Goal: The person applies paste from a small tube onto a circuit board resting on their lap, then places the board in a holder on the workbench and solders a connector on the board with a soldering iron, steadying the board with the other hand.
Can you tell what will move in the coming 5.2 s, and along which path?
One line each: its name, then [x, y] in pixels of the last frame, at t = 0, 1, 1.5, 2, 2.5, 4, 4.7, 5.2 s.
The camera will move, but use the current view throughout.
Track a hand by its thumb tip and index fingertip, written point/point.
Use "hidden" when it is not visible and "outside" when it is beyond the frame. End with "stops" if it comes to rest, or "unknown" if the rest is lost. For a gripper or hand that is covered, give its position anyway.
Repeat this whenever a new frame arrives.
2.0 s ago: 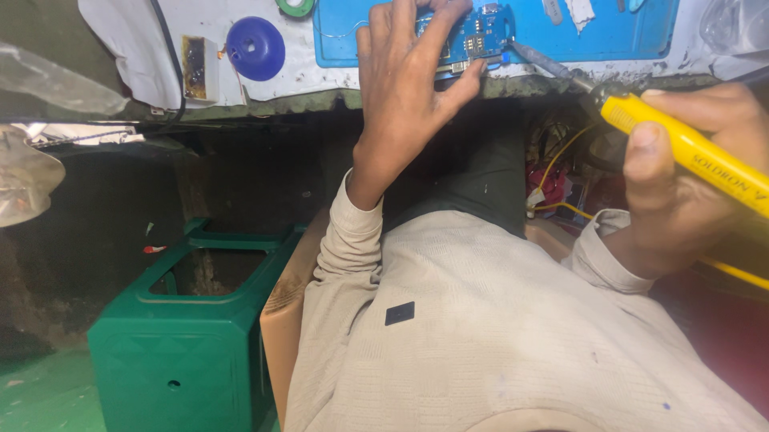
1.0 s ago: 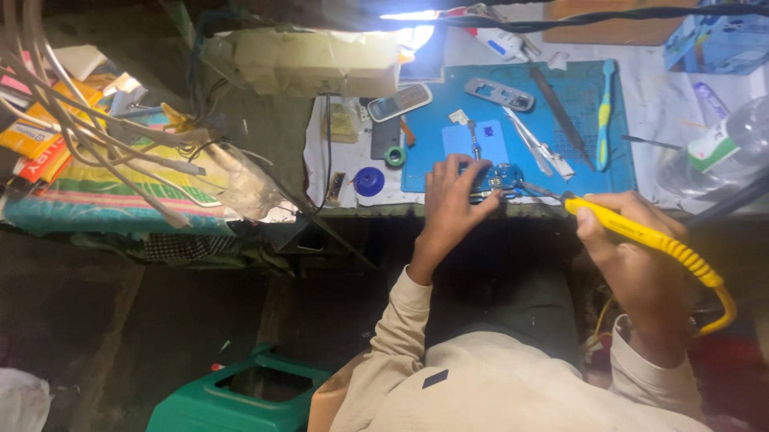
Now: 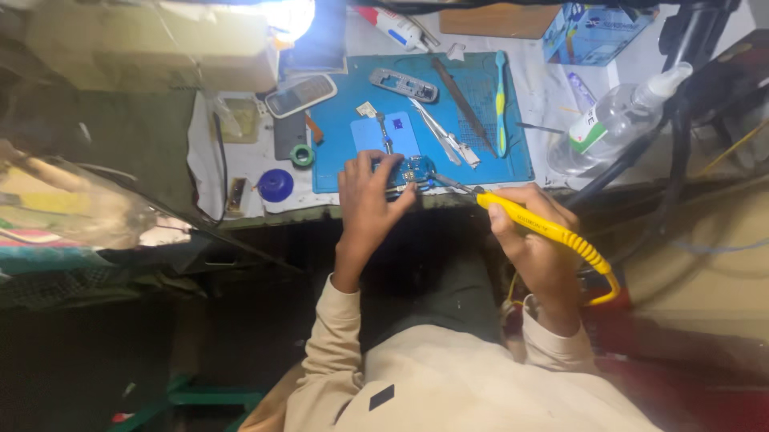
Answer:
yellow soldering iron: [519, 215] [529, 265] [531, 275] [518, 284] [546, 306] [498, 247] [519, 238] [540, 288]
blue circuit board with clamp holder: [407, 170] [407, 170] [407, 170] [407, 170] [407, 170] [407, 170] [405, 182] [410, 194]
left hand: [414, 188]/[399, 158] [409, 206]/[397, 169] [413, 209]/[398, 172] [410, 211]/[397, 174] [412, 211]/[398, 174] [410, 193]/[394, 159] [408, 199]/[399, 162] [417, 227]/[399, 177]
right hand: [493, 204]/[499, 193] [525, 284]/[529, 253] [527, 298]/[538, 272] [513, 310]/[511, 259] [549, 309]/[543, 302] [481, 248]/[493, 232] [511, 246]/[520, 223] [556, 317]/[564, 284]

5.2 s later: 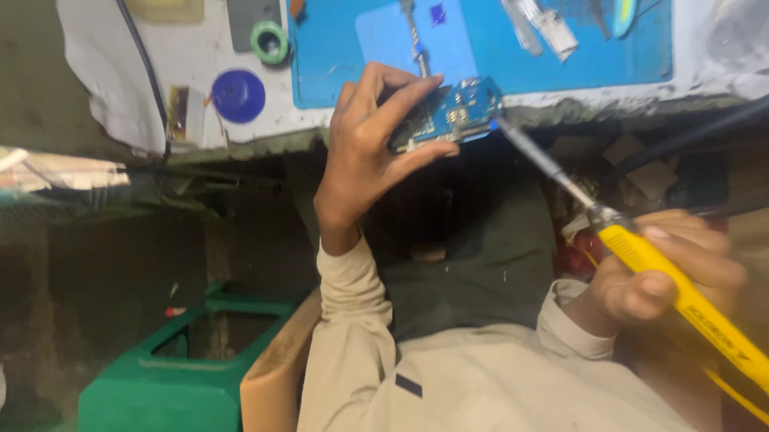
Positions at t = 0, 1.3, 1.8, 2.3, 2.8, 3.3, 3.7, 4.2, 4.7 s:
yellow soldering iron: [631, 250] [596, 276] [602, 260] [616, 265] [608, 273] [598, 281] [602, 269] [602, 244] [646, 330]
right hand: [652, 297]/[669, 246] [573, 294]/[615, 257] [574, 276]/[618, 220] [594, 296]/[616, 236] [591, 292]/[620, 236] [577, 293]/[614, 254] [592, 281]/[631, 249] [601, 261]/[636, 234] [633, 342]/[675, 318]

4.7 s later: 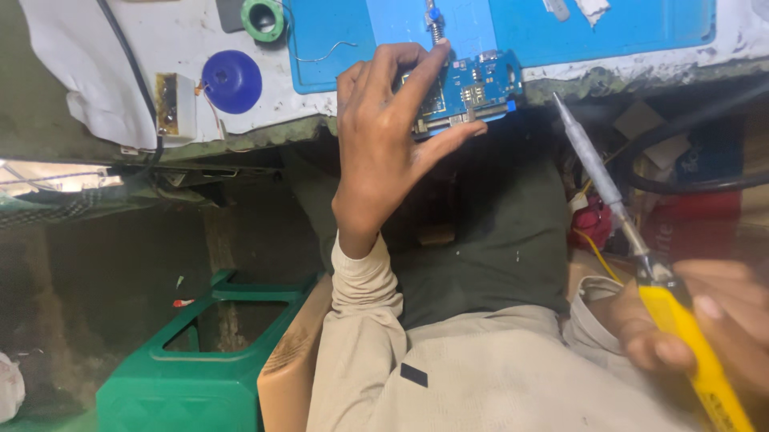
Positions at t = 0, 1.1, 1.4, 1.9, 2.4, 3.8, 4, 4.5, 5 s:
yellow soldering iron: [667, 310] [627, 240] [620, 229] [614, 231] [614, 230] [631, 235] [624, 233] [626, 234] [614, 239]
right hand: [654, 322]/[697, 297] [614, 259]/[648, 214] [606, 251]/[636, 202] [598, 246]/[621, 201] [599, 235]/[620, 201] [622, 255]/[657, 213] [618, 257]/[650, 212] [621, 253]/[653, 211] [605, 262]/[634, 218]

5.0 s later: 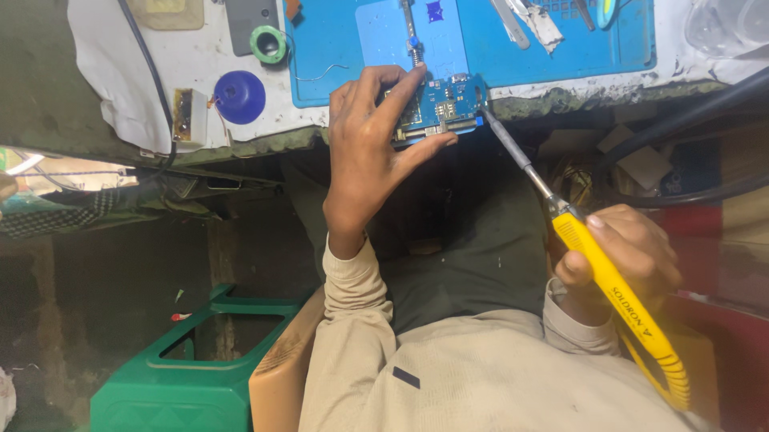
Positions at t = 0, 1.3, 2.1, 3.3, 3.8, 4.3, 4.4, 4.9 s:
yellow soldering iron: [579, 242] [585, 258] [581, 250] [574, 240] [567, 238] [562, 237] [557, 234] [568, 237]
right hand: [571, 263]/[597, 224] [576, 271]/[609, 246] [566, 269]/[601, 239] [559, 259]/[595, 227] [555, 256]/[587, 228] [559, 258]/[579, 231] stops

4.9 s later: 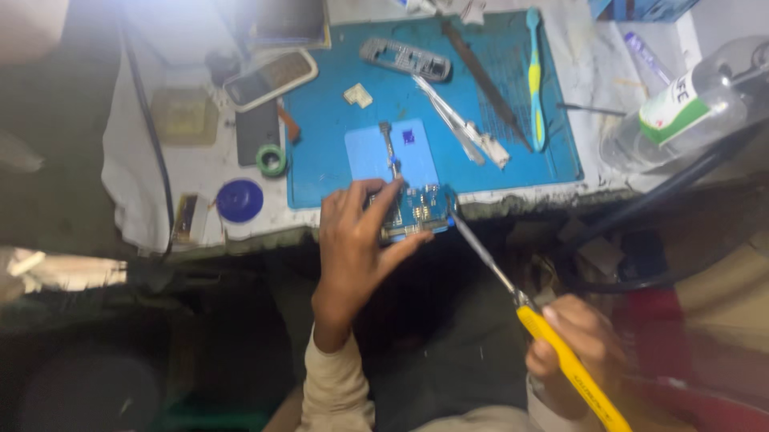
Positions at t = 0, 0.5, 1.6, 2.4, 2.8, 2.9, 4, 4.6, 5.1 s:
yellow soldering iron: [538, 328] [537, 326] [538, 314] [540, 320] [540, 321] [537, 323] [546, 317] [528, 313] [581, 337]
right hand: [531, 347]/[551, 323] [533, 345]/[556, 320] [547, 332]/[568, 310] [538, 338]/[559, 308] [542, 347]/[564, 313] [540, 345]/[562, 313] [546, 332]/[559, 294] [520, 327]/[544, 292] [579, 355]/[601, 314]

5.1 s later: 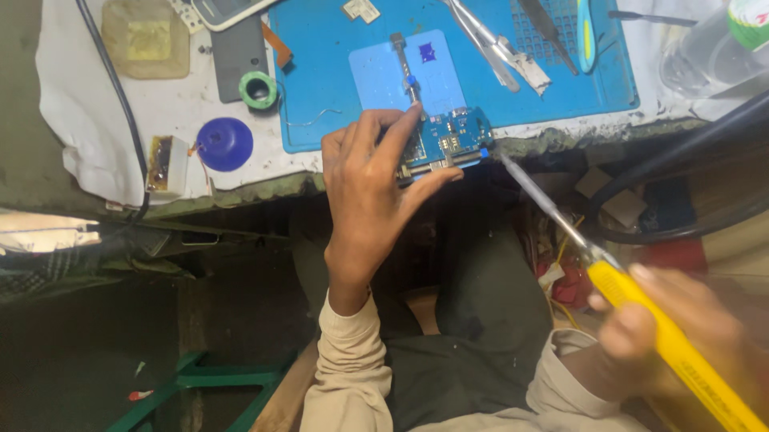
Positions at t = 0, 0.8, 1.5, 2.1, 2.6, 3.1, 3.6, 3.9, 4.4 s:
yellow soldering iron: [619, 288] [593, 278] [583, 287] [628, 266] [628, 268] [621, 273] [606, 273] [628, 252] [727, 199]
right hand: [617, 307]/[643, 263] [597, 277]/[618, 251] [585, 295]/[612, 272] [648, 264]/[622, 252] [645, 297]/[652, 264] [632, 306]/[645, 268] [601, 291]/[613, 256] [651, 249]/[641, 232] outside/[738, 280]

